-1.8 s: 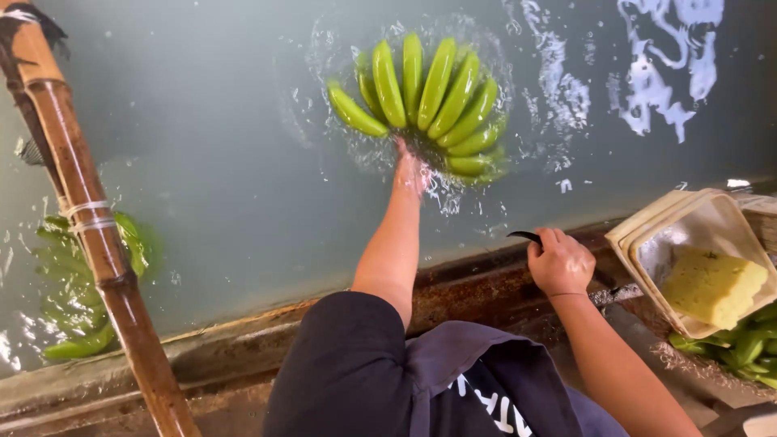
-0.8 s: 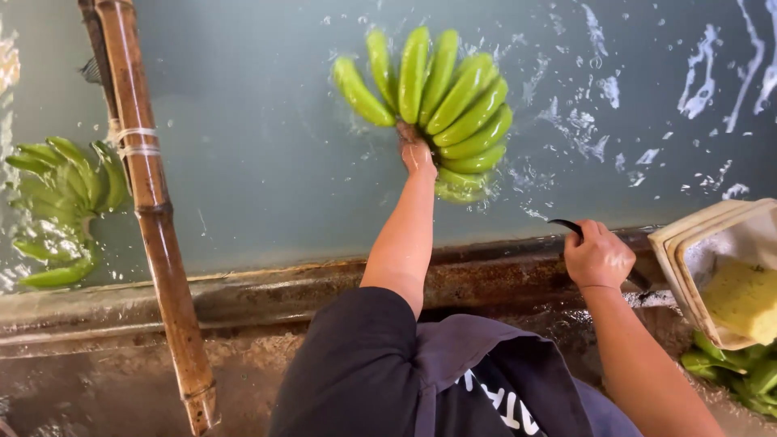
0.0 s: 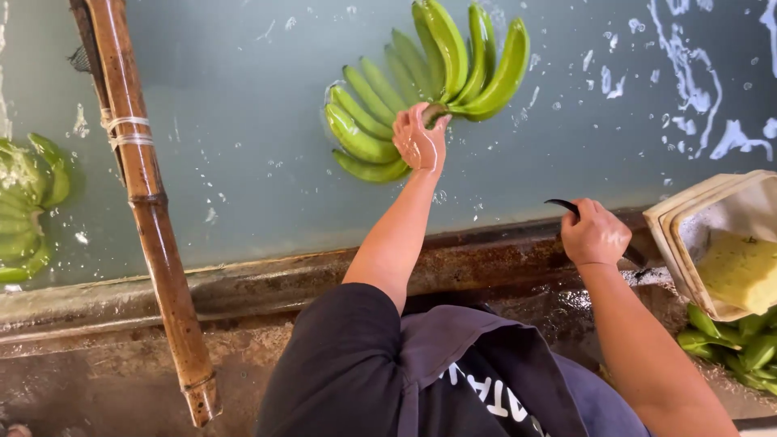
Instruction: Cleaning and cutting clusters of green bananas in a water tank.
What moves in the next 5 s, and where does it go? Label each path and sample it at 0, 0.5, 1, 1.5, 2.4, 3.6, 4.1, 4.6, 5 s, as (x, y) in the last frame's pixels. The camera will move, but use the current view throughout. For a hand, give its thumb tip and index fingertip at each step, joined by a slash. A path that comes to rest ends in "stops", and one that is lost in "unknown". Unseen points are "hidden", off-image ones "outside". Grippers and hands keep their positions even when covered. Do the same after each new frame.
curved black knife: (568, 206) (575, 203) (555, 182) (464, 133) (494, 163) hidden outside hidden hidden
green banana cluster: (419, 95) (411, 101) (409, 104) (416, 101) (391, 125) (246, 204) (98, 173) stops
single green banana: (507, 75) (489, 132) (500, 78) (488, 53) (515, 90) outside outside hidden hidden
green banana cluster: hidden hidden hidden hidden hidden hidden (692, 34) (692, 34) outside
left hand: (447, 118)/(427, 106) (328, 136)/(328, 149) (363, 145)/(367, 142) (378, 156)/(383, 161) (365, 160)/(377, 183) (232, 210)/(225, 215) (321, 227)/(313, 215) (354, 237)/(346, 230) (356, 247)/(348, 243)
right hand: (573, 209)/(577, 207) (579, 206)/(582, 208) (543, 188)/(559, 183) (464, 105)/(457, 114) (503, 118)/(501, 131) outside (774, 322)/outside unknown

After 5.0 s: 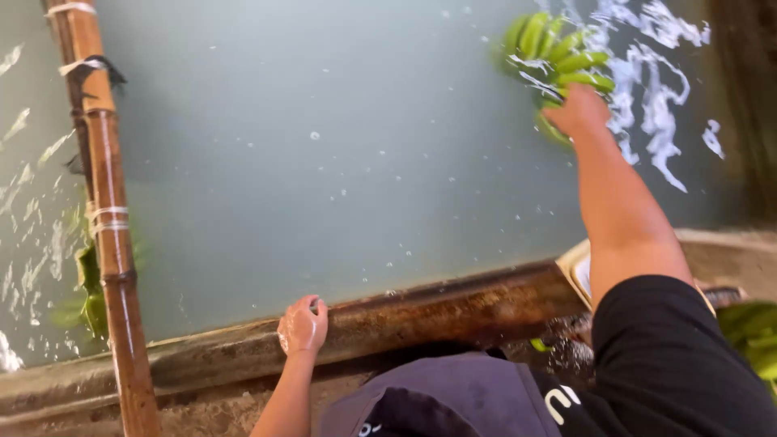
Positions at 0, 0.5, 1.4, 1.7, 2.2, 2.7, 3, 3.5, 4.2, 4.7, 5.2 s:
curved black knife: hidden hidden hidden hidden (429, 233) (527, 218) (538, 241) (539, 238) (543, 238) (544, 233) (541, 229)
green banana cluster: (556, 67) (562, 84) (517, 125) (503, 128) (451, 155) (410, 178) (387, 182) (360, 182) (352, 185) (362, 189) (353, 173)
left hand: (321, 303)/(315, 299) (329, 302)/(326, 301) (334, 296)/(333, 296) (335, 295)/(333, 295) (359, 215)/(355, 207) (328, 182)/(332, 183) (286, 212)/(293, 213) (365, 191)/(373, 194) (365, 198)/(374, 198) (390, 204)/(387, 189) (366, 171)/(367, 167)
right hand: (543, 117)/(567, 93) (544, 144)/(564, 127) (519, 131)/(529, 151) (498, 145)/(507, 156) (433, 185)/(436, 192) (521, 221)/(528, 213) (542, 246)/(548, 238) (545, 243)/(548, 240) (547, 243)/(550, 241) (548, 239)/(551, 234) (546, 235)/(548, 232)

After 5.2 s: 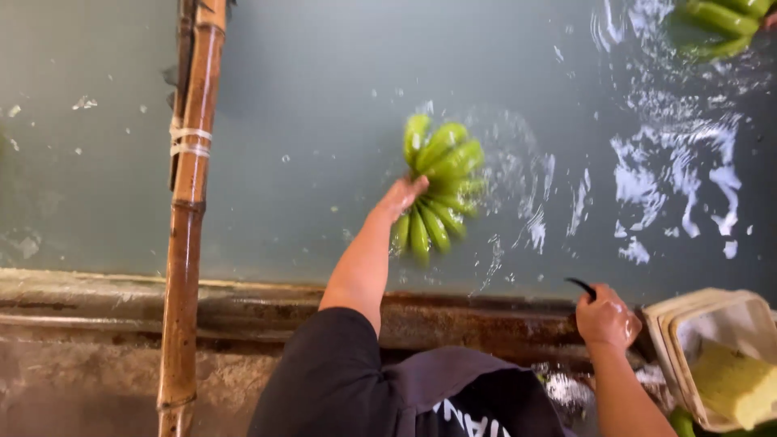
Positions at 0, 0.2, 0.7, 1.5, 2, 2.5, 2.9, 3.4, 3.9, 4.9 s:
curved black knife: (586, 288) (589, 289) (598, 285) (610, 268) (609, 250) (608, 234) (590, 234) (578, 238) (577, 243) (577, 249)
green banana cluster: (439, 182) (431, 191) (382, 206) (1, 253) stops
left hand: (429, 179)/(424, 174) (393, 167)/(400, 182) (333, 197)/(354, 199) (317, 244)/(285, 227) (326, 257)/(327, 257) (327, 252)/(328, 255) (320, 250)/(320, 250) (312, 252)/(313, 255) (311, 256)/(312, 258) (308, 257)/(310, 262)
right hand: (591, 294)/(592, 292) (592, 295)/(595, 296) (602, 293)/(605, 293) (613, 277)/(620, 274) unknown

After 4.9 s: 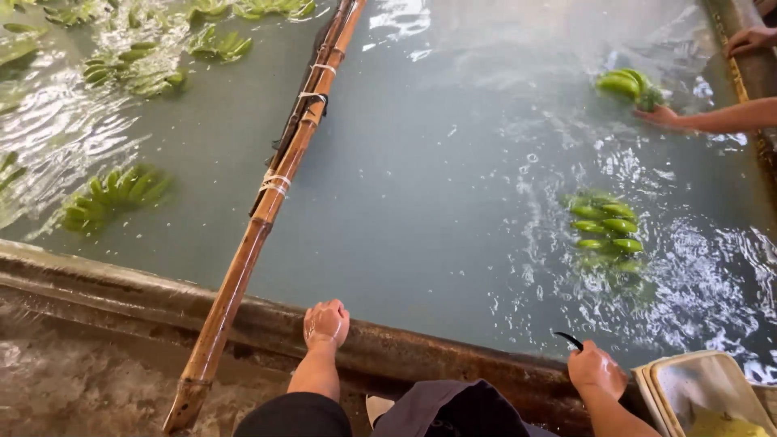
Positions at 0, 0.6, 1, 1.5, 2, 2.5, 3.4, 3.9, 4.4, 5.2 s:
curved black knife: (573, 341) (577, 346) (573, 357) (567, 361) (569, 360) (571, 368) (587, 381) stops
green banana cluster: (605, 237) (605, 237) (605, 237) (566, 233) (530, 251) (511, 220) (462, 220) (467, 203) (475, 211) (476, 225)
left hand: (342, 307)/(341, 313) (344, 312)/(343, 317) (347, 312)/(344, 310) (549, 274)/(550, 262) (529, 314)/(526, 295) (477, 257)/(463, 253) (414, 244)/(429, 256) (465, 250)/(463, 249) (464, 275)/(468, 270) (401, 235)/(392, 229)
right hand: (578, 348)/(586, 349) (582, 355)/(590, 354) (578, 365)/(586, 367) (573, 368)/(580, 368) (572, 365)/(578, 367) (573, 373)/(580, 374) (592, 385)/(594, 388) stops

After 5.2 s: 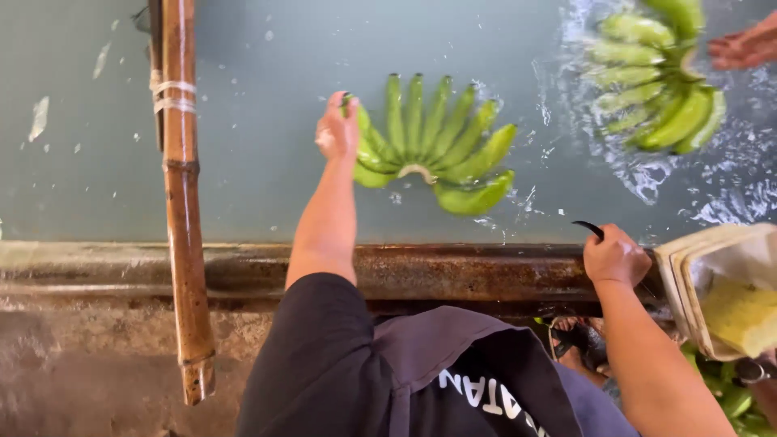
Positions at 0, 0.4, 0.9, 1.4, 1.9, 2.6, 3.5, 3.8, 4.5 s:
curved black knife: (594, 228) (585, 229) (584, 227) (576, 228) (580, 230) (585, 225) (604, 221) stops
green banana cluster: (431, 146) (347, 133) (391, 99) stops
green banana cluster: (656, 79) (656, 79) (656, 79) (578, 132) (560, 142) (492, 132) (372, 125) (366, 139) (376, 142)
left hand: (353, 102)/(340, 94) (226, 116)/(219, 107) (524, 202)/(545, 176) (524, 161)/(502, 152) (504, 158)/(495, 156) (398, 133)/(430, 118) (392, 116)/(375, 119) (421, 153)/(416, 139) (386, 143)/(378, 148)

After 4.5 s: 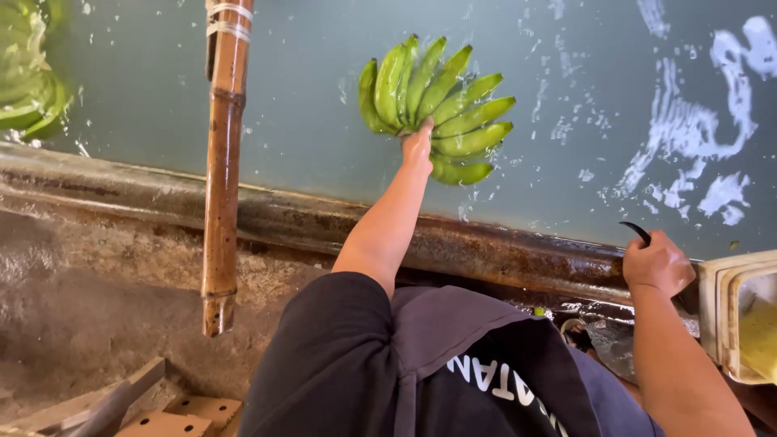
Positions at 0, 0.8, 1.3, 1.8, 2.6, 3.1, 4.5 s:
curved black knife: (641, 233) (655, 223) (632, 205) (643, 183) (634, 205) (651, 205) (648, 186)
green banana cluster: (435, 109) (266, 90) (40, 162) stops
left hand: (432, 119)/(421, 123) (289, 101)/(290, 111) outside unknown
right hand: (644, 242)/(646, 246) (655, 231)/(662, 229) (633, 218)/(641, 213) (646, 198)/(659, 191) (609, 215)/(633, 193) (621, 201)/(625, 212) (614, 199)/(612, 201)

